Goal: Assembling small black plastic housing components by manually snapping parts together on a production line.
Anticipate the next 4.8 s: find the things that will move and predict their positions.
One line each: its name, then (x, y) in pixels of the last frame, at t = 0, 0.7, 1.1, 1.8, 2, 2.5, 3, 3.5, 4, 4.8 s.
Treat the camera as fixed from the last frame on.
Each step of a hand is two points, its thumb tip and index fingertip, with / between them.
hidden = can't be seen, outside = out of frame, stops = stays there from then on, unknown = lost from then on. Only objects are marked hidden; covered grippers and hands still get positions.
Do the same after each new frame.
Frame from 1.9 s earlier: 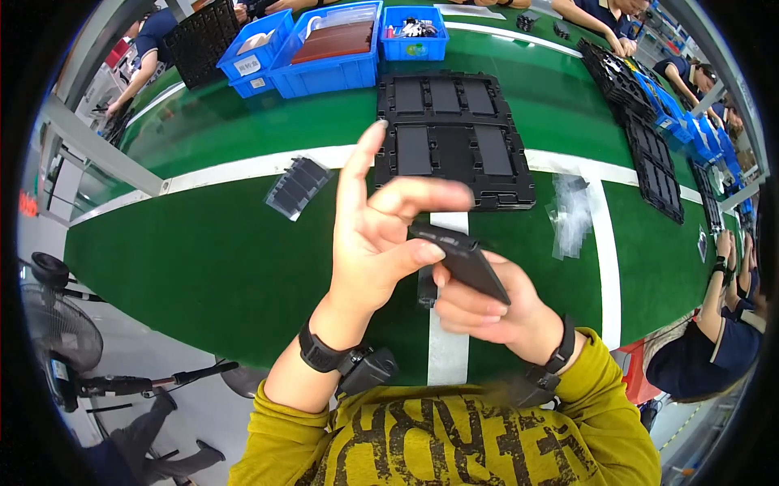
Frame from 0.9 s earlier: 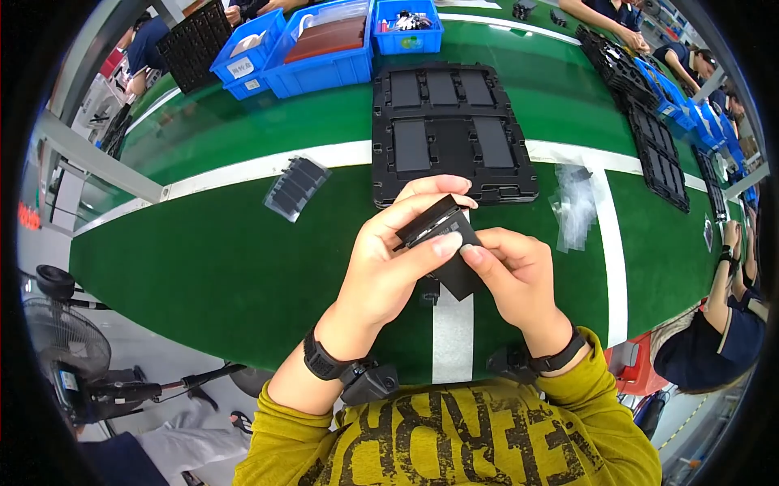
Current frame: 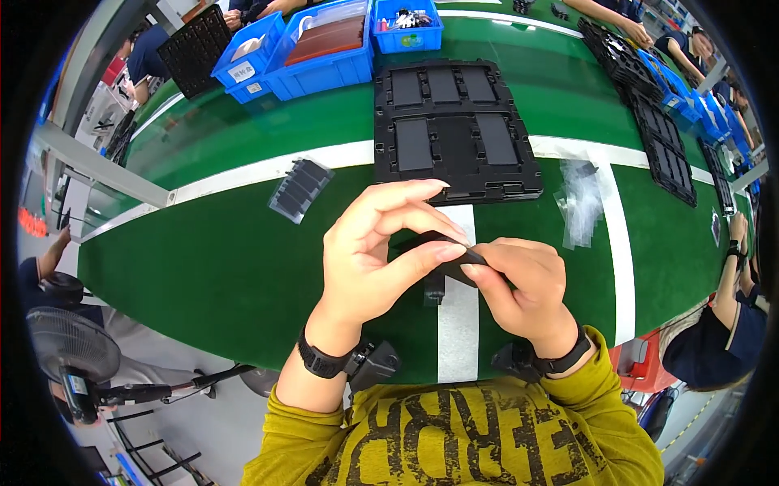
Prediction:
flat black battery: (455, 259) (436, 206) (450, 209) (474, 225) (475, 228) (438, 226) (467, 243) (460, 251) (456, 270) (471, 255)
left hand: (452, 249)/(436, 177) (447, 226)/(430, 162) (438, 237)/(407, 156) (450, 259)/(455, 181) (452, 261)/(461, 186) (446, 277)/(469, 194) (469, 277)/(493, 214) (449, 236)/(466, 219) (452, 260)/(475, 207) (450, 246)/(439, 210)
right hand: (465, 265)/(472, 257) (492, 226)/(484, 224) (486, 242)/(482, 233) (489, 247)/(497, 251) (490, 246)/(498, 247) (509, 213)/(506, 225) (473, 247)/(467, 257) (466, 259)/(471, 264) (460, 272)/(468, 275) (481, 249)/(481, 264)

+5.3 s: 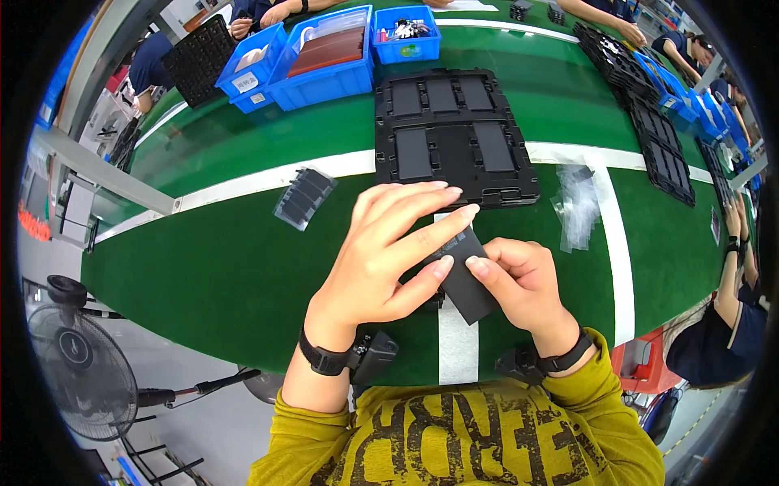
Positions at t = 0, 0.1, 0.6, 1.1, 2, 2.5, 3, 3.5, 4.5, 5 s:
flat black battery: (465, 276) (466, 274) (452, 269) (477, 261) (438, 224) (464, 149) (449, 152) stops
small black adhesive strip: (433, 299) (433, 299) (433, 299) (433, 299) (433, 299) (431, 290) (434, 280) (453, 274) (440, 269) (438, 270)
left hand: (439, 263)/(464, 214) (438, 258)/(462, 212) (444, 242)/(439, 178) (448, 280)/(469, 184) (437, 203)/(441, 191) (446, 280)/(442, 257) (452, 296)/(457, 247) (458, 289)/(464, 240) (453, 282)/(459, 225) (452, 269)/(458, 248)
right hand: (470, 263)/(470, 276) (471, 261)/(471, 273) (460, 269)/(472, 275) (492, 240)/(470, 263) (456, 246)/(448, 234) (471, 154)/(477, 160) (597, 186)/(565, 192) (318, 204)/(309, 218) (407, 214)/(391, 234) (472, 239)/(450, 256)

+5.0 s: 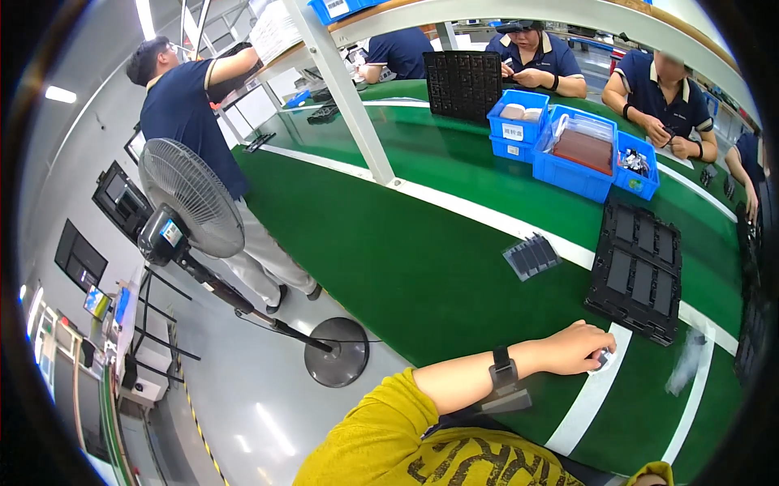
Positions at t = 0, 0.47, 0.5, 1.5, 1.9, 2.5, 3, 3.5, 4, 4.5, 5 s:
small black adhesive strip: (601, 357) (606, 354) (605, 355) (602, 358) (605, 356) (601, 360) (602, 349) (603, 357) (607, 350) (618, 341) (631, 355)
left hand: (596, 365)/(609, 352) (600, 362)/(598, 359) (600, 362)/(597, 360) (597, 365)/(596, 362) (599, 362)/(599, 360) (596, 364)/(608, 351) (596, 351)/(605, 342) (589, 361)/(596, 354) (592, 358)/(602, 350) (599, 351)/(609, 329) (607, 365)/(622, 331)
right hand: (663, 335)/(641, 343) (665, 379)/(642, 388) (666, 381)/(643, 389) (673, 391)/(645, 402) (674, 405)/(645, 415) (667, 429)/(634, 440) (714, 372)/(678, 411) (707, 369)/(685, 403) (674, 355)/(675, 343) (682, 357)/(684, 350) (631, 360)/(634, 364)

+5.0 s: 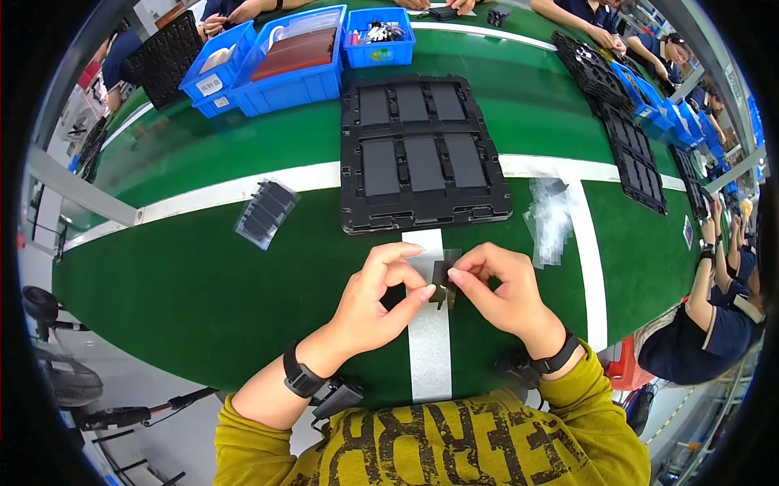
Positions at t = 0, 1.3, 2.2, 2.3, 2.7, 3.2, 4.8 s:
flat black battery: (465, 160) (465, 160) (438, 203) (419, 235) (444, 258) (433, 275) (435, 275)
small black adhesive strip: (443, 279) (426, 295) (420, 311) stops
left hand: (425, 292)/(416, 247) (422, 296)/(414, 298) (412, 238)/(414, 216) (413, 215)/(433, 192) (414, 227)/(451, 210) (386, 225)/(452, 222) (411, 256)/(432, 211)
right hand: (457, 271)/(466, 271) (530, 194)/(542, 181) (456, 232)/(481, 218) (441, 261)/(466, 230) (447, 267)/(472, 197) (440, 285)/(458, 215) (449, 281)/(453, 216)

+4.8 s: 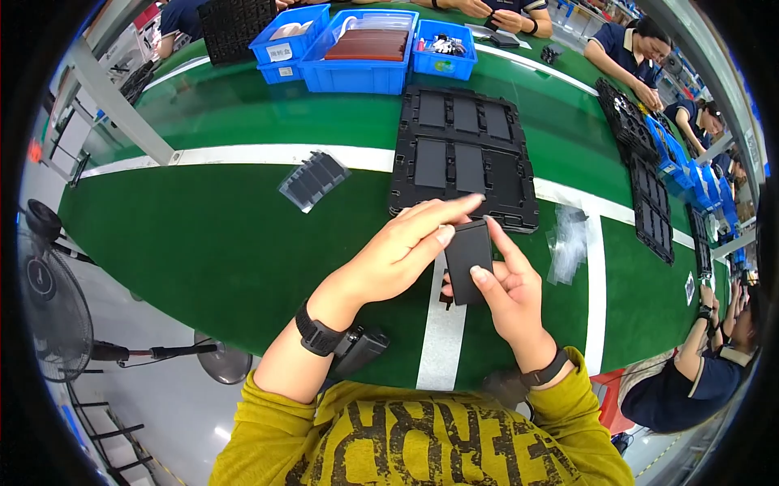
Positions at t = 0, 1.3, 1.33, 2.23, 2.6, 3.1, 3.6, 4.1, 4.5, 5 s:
flat black battery: (469, 261) (485, 305) (485, 305) (480, 302) (479, 302) (479, 302) (479, 301) (478, 300) (479, 297) (525, 289)
small black adhesive strip: (446, 292) (446, 295) (445, 295) (445, 297) hidden hidden hidden (444, 296) (442, 293) (507, 277)
left hand: (449, 242)/(475, 206) (433, 317)/(448, 272) stops
right hand: (476, 273)/(488, 218) (496, 327)/(483, 302) (496, 326)/(483, 302) (491, 321)/(480, 299) (491, 320)/(480, 298) (491, 320)/(480, 298) (492, 319)/(481, 297) (495, 319)/(482, 295) (489, 318)/(480, 292) (530, 312)/(550, 280)

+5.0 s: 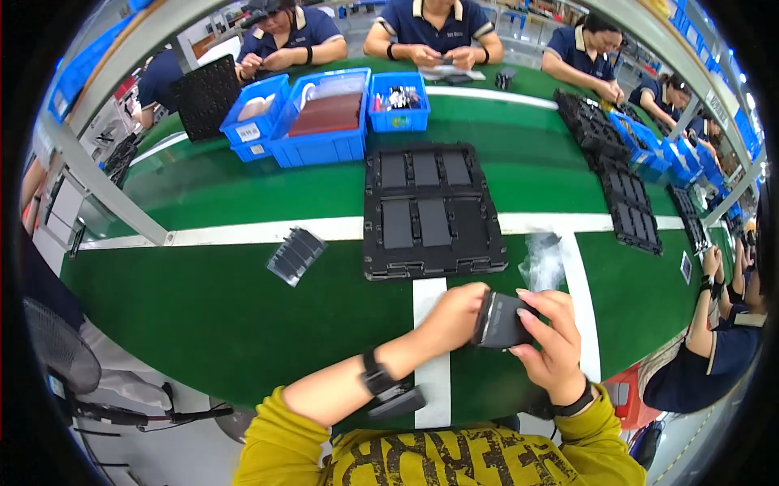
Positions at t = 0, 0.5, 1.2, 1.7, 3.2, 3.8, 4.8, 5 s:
flat black battery: (506, 322) (517, 291) (426, 249) (411, 268) (415, 226) (448, 235) (465, 275) (465, 274)
small black adhesive strip: (483, 317) (512, 244) (398, 211) (379, 256) (419, 166) (467, 190) (478, 235) (478, 237)
left hand: (492, 319)/(496, 308) (476, 243)/(489, 247) (428, 224)/(438, 193) (307, 238)/(420, 190) (412, 221)/(391, 190) (447, 240)/(459, 215) (473, 311)/(482, 275) (467, 318)/(480, 289)
right hand: (507, 345)/(517, 315) (549, 286)/(505, 292) (441, 245)/(432, 245) (429, 273)/(438, 261) (429, 277)/(435, 266) (529, 229)/(523, 238) (511, 292)/(516, 297) (499, 295)/(508, 293)

